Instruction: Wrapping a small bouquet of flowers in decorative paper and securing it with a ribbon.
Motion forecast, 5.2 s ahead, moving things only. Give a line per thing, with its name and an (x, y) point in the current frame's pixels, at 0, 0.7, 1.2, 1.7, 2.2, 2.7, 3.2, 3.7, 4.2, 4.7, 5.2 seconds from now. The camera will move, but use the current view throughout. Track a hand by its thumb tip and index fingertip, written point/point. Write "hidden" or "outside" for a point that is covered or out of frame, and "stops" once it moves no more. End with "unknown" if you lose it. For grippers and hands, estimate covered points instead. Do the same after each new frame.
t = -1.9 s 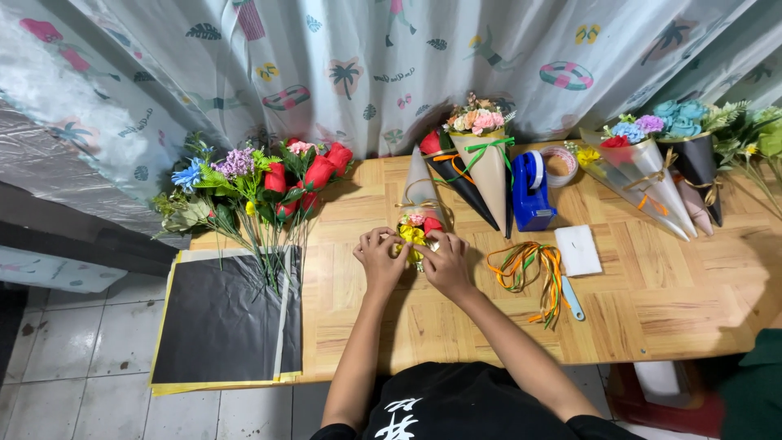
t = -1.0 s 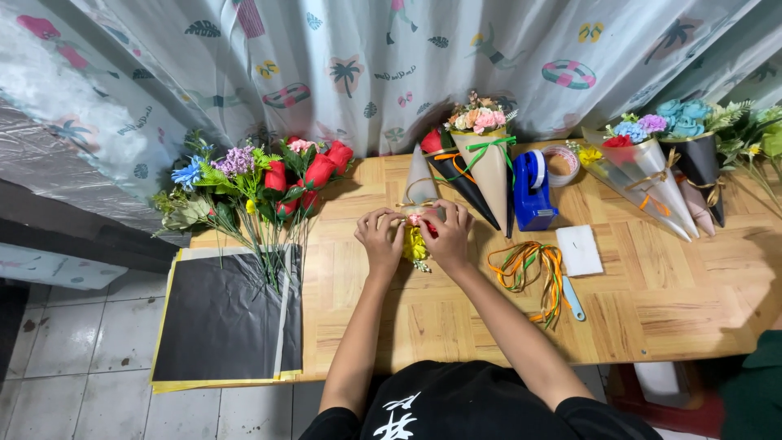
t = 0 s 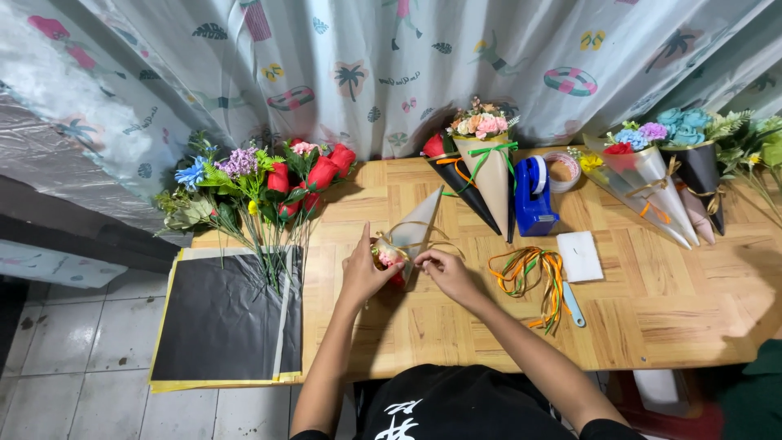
small bouquet in translucent paper cone with gold ribbon: (407, 238) (401, 254) (423, 227) (417, 238) (420, 240) (416, 236) (410, 233) (412, 233) (421, 228) (434, 246) (436, 250)
left hand: (402, 267)/(367, 223) (375, 250)/(367, 220) (355, 233)/(376, 225) (367, 203)/(387, 203) (373, 204)/(391, 202) (370, 200)/(387, 198) (367, 198)/(382, 195) (369, 199)/(385, 196) (377, 199)/(393, 194) (395, 205)/(412, 202) (395, 207)/(408, 207)
right hand: (424, 263)/(414, 259) (443, 272)/(434, 249) (451, 271)/(456, 244) (447, 284)/(453, 253) (459, 275)/(449, 273) (464, 270)/(454, 282) (474, 283)/(468, 291) (474, 280)/(470, 280) (477, 282)/(472, 283) (438, 234)/(432, 230) (413, 222)/(411, 220)

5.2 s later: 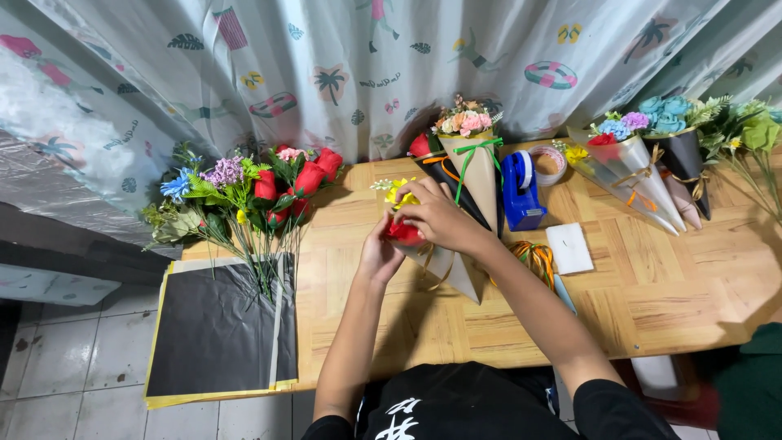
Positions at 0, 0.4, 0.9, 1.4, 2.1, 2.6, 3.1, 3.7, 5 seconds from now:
small bouquet in translucent paper cone with gold ribbon: (428, 251) (428, 248) (431, 250) (428, 249) (435, 255) (438, 259) (440, 265) (417, 232) (428, 228)
left hand: (385, 210)/(398, 209) (387, 208)/(407, 206) (387, 209)/(408, 203) (386, 211)/(405, 209) (389, 212)/(403, 215) (400, 214)/(417, 212) (411, 221)/(423, 223) (367, 220)/(382, 213) (402, 248)/(398, 242)
right hand: (403, 224)/(401, 222) (401, 215)/(403, 210) (397, 209)/(401, 207) (399, 242)/(399, 234) (408, 230)/(406, 234) (414, 244)/(409, 252) (412, 255)/(410, 257) (442, 249)/(444, 201) (466, 258)/(465, 227)

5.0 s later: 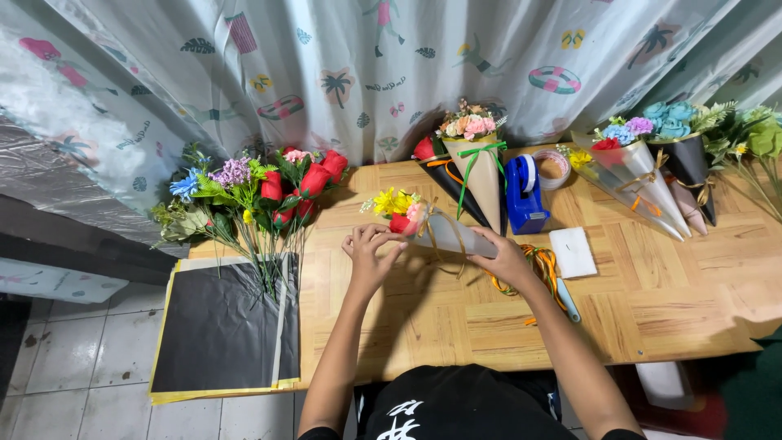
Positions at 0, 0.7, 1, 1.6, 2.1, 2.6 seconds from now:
small bouquet in translucent paper cone with gold ribbon: (430, 227) (430, 207) (426, 193) stops
left hand: (405, 248)/(401, 242) (396, 205)/(394, 207) (391, 187)/(392, 179) (391, 201)/(369, 183) (452, 293)/(456, 257) (457, 286)/(454, 255)
right hand: (468, 259)/(468, 228) (463, 247)/(465, 218) (447, 230)/(458, 204) (445, 224)/(460, 200) (421, 293)/(423, 260) (424, 289)/(422, 260)

